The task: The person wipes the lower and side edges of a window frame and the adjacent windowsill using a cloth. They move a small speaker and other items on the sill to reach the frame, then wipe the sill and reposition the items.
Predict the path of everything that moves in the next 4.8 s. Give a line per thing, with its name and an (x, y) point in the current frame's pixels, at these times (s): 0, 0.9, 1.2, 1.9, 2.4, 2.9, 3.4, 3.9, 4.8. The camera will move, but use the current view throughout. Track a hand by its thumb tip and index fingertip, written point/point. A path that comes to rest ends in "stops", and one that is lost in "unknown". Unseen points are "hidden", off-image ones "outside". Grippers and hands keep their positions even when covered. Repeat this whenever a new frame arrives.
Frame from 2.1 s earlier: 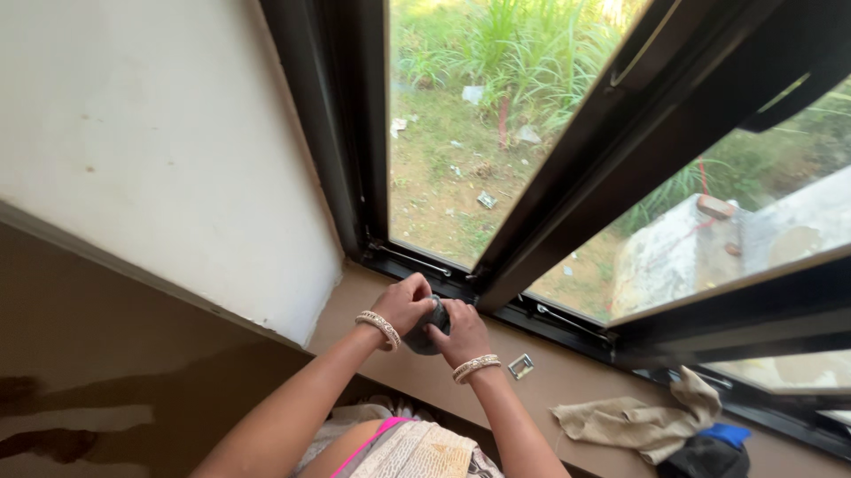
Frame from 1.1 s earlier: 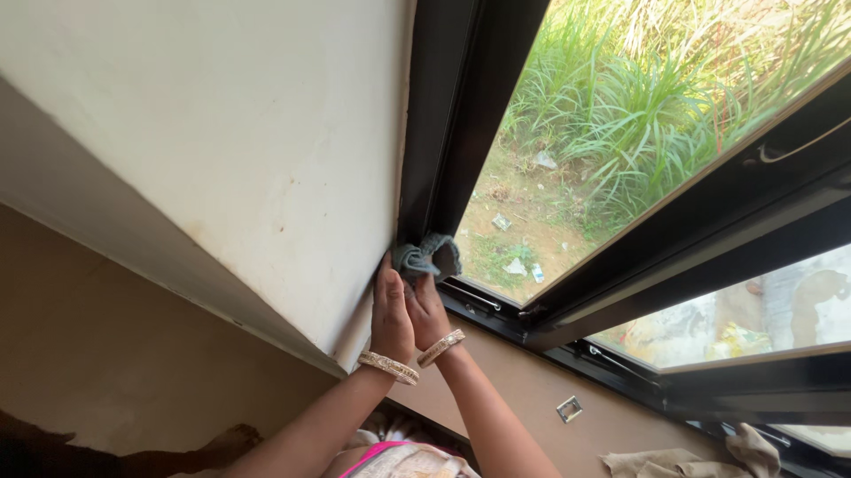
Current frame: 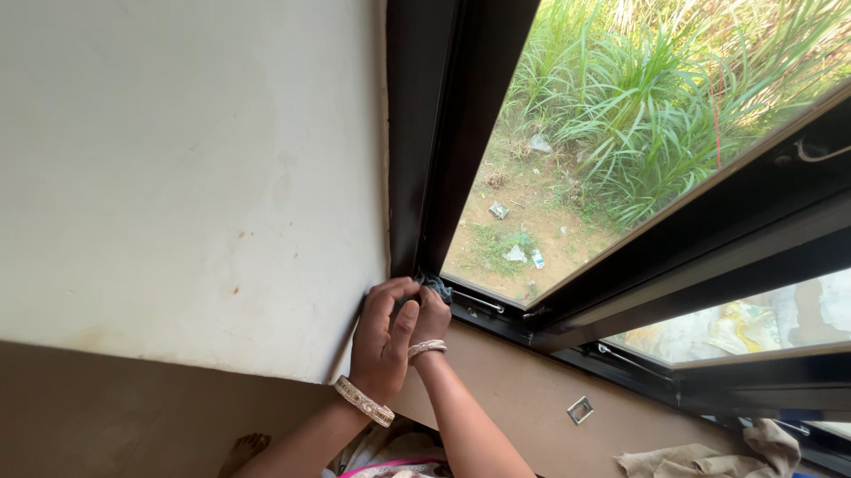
blue-grey cleaning cloth: (433, 287) (437, 246) (425, 274) (431, 191) (442, 219) (443, 215) outside (476, 54) outside
left hand: (412, 306)/(413, 289) (421, 300)/(403, 245) (438, 301)/(394, 257) (410, 295)/(408, 245) (407, 289)/(399, 246) (415, 280)/(410, 240) (451, 253)/(416, 178) (418, 230)/(388, 138) (481, 156)/(412, 9)
right hand: (414, 291)/(416, 295) (407, 262)/(420, 250) (408, 289)/(412, 276) (420, 204)/(430, 181) (409, 239)/(420, 223) (411, 241)/(423, 219) outside (434, 99)/(457, 44) (477, 62)/outside

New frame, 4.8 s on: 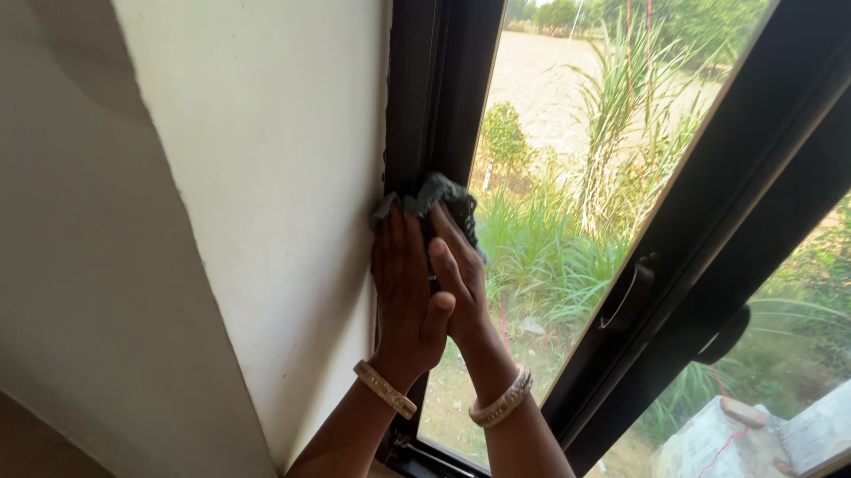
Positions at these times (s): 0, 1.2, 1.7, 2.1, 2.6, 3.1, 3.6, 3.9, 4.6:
blue-grey cleaning cloth: (432, 206) (396, 337) (401, 396) (396, 426) (410, 432) (416, 449) (415, 442) (412, 445) (405, 436)
left hand: (440, 298)/(403, 220) (398, 402)/(382, 343) (421, 444)/(394, 401) (417, 456)/(389, 427) (416, 458)/(408, 429) (436, 475)/(433, 452) (432, 474)/(422, 449) (428, 467)/(424, 442) (410, 464)/(407, 434)
right hand: (439, 247)/(433, 205) (425, 345)/(405, 334) (433, 390)/(411, 395) (412, 413)/(406, 429) (463, 443)/(455, 467) outside outside outside outside

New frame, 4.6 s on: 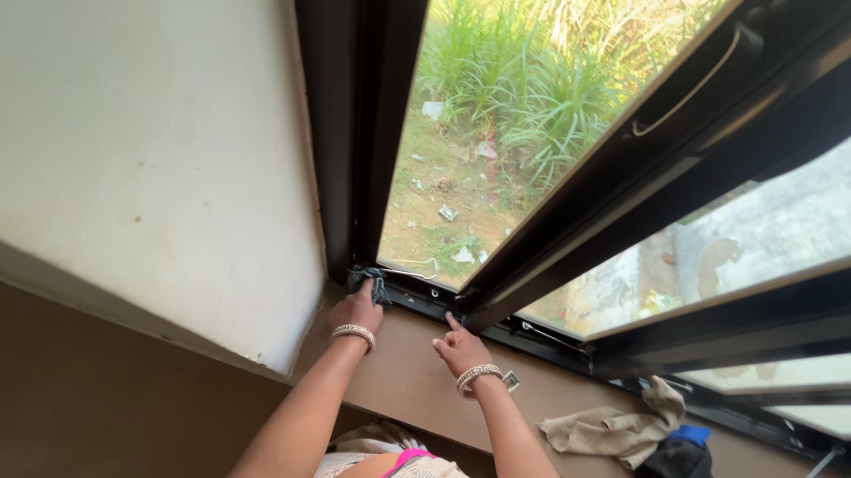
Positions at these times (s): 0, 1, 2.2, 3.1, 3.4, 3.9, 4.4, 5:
blue-grey cleaning cloth: (368, 283) (372, 291) (407, 307) (418, 330) (419, 340) (420, 336) (405, 319) (422, 315)
left hand: (374, 307)/(370, 280) (386, 313)/(381, 289) (426, 336)/(421, 307) (413, 328)/(416, 307) (420, 324)/(414, 314) (423, 303)/(414, 318) (427, 328)/(430, 310) (431, 328)/(436, 311)
right hand: (438, 345)/(453, 361) (439, 344)/(439, 340) (438, 344)/(450, 355) (442, 350)/(451, 357) (443, 349)/(452, 359) stops

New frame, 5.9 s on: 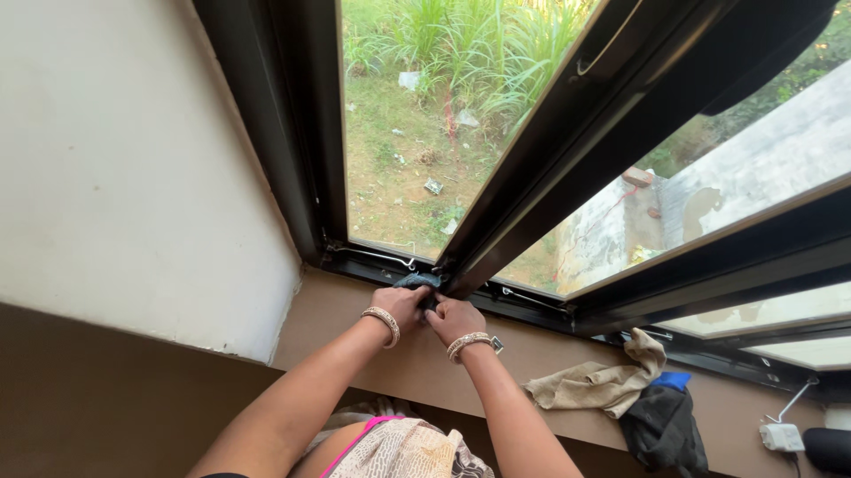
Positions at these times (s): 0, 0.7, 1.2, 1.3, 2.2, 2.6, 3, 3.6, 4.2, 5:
blue-grey cleaning cloth: (418, 284) (345, 277) (420, 290) (425, 297) (397, 301) (351, 282) (399, 309) (408, 311) (378, 300) (338, 303)
left hand: (419, 308)/(423, 291) (328, 284)/(330, 257) (431, 318)/(430, 293) (430, 320)/(432, 291) (392, 310)/(386, 279) (350, 295)/(331, 263) (398, 322)/(397, 313) (391, 317)/(392, 285) (371, 300)/(368, 288) (398, 259)/(404, 259)
right hand: (429, 314)/(445, 329) (427, 315)/(449, 330) (441, 309)/(450, 323) (448, 310)/(457, 324) (427, 324)/(435, 322) (413, 330)/(422, 328) (415, 333)/(426, 328) (431, 320)/(436, 313) (427, 323)/(435, 312) (426, 325)/(434, 314)

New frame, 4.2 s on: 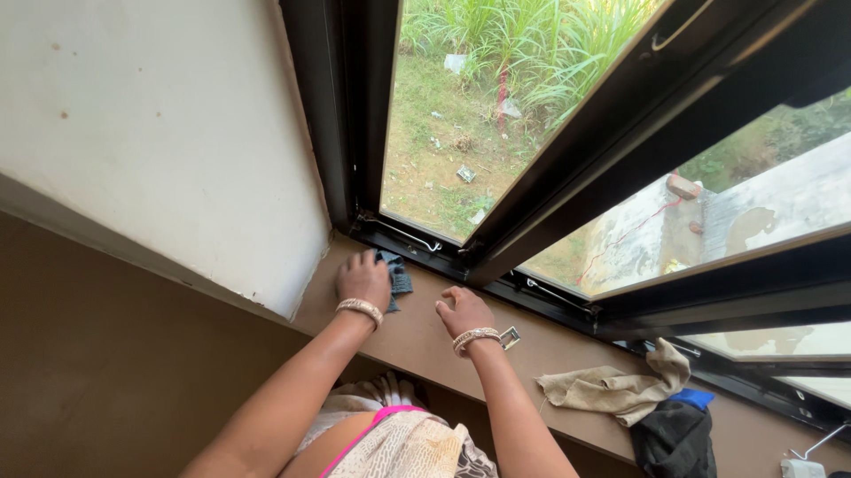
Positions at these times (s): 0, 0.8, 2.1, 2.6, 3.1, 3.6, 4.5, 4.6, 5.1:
blue-grey cleaning cloth: (392, 276) (352, 273) (420, 293) (333, 279) (356, 325) (407, 362) (389, 297) (370, 305) (354, 304)
left hand: (385, 275)/(384, 263) (417, 238)/(423, 239) (438, 322)/(436, 290) (349, 296)/(335, 268) (368, 341)/(370, 325) (401, 337)/(390, 334) (334, 293)/(337, 288) (334, 331)/(334, 312) (362, 293)/(333, 265)
right hand: (438, 305)/(447, 296) (437, 307)/(446, 297) (454, 310)/(449, 303) (452, 318)/(450, 310) (442, 323)/(444, 311) (456, 327)/(455, 312) (441, 283)/(433, 275) (434, 320)/(426, 311) (486, 349)/(487, 316)

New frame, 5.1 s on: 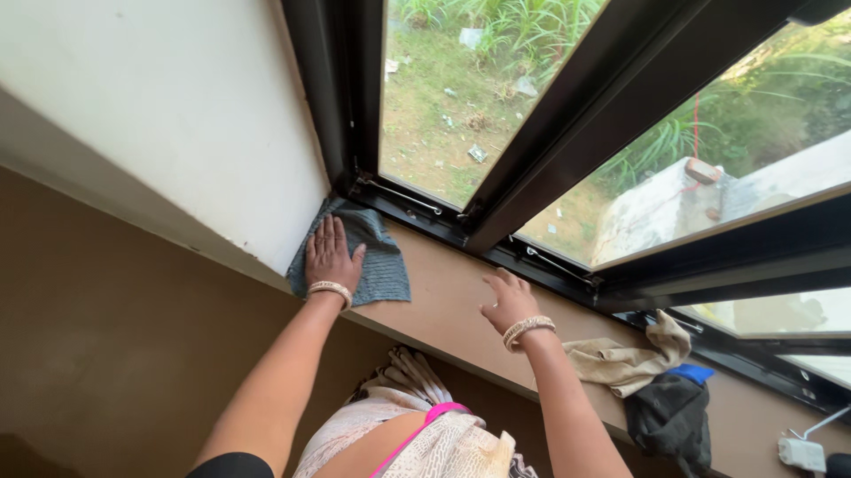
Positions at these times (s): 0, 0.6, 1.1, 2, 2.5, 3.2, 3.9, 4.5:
blue-grey cleaning cloth: (356, 255) (412, 267) (470, 310) (360, 264) (455, 309) (476, 316) (499, 319) (535, 344)
small rectangular metal piece: (504, 308) (505, 312) (530, 305) (530, 320) (526, 300) (416, 256) stops
black and blue cloth: (669, 417) (669, 417) (669, 417) (669, 417) (669, 417) (669, 417) (669, 417) (718, 432)
left hand: (366, 248)/(339, 218) (431, 259)/(404, 226) (497, 313)/(486, 273) (379, 259)/(359, 218) (484, 312)/(467, 269) (505, 337)/(499, 295) (520, 337)/(523, 289) (560, 362)/(562, 312)
right hand: (484, 310)/(487, 278) (512, 311)/(513, 306) (537, 303)/(537, 300) (535, 313)/(534, 308) (526, 294)/(525, 289) (479, 273)/(479, 262) (617, 370)/(689, 394) (646, 389)/(675, 380)

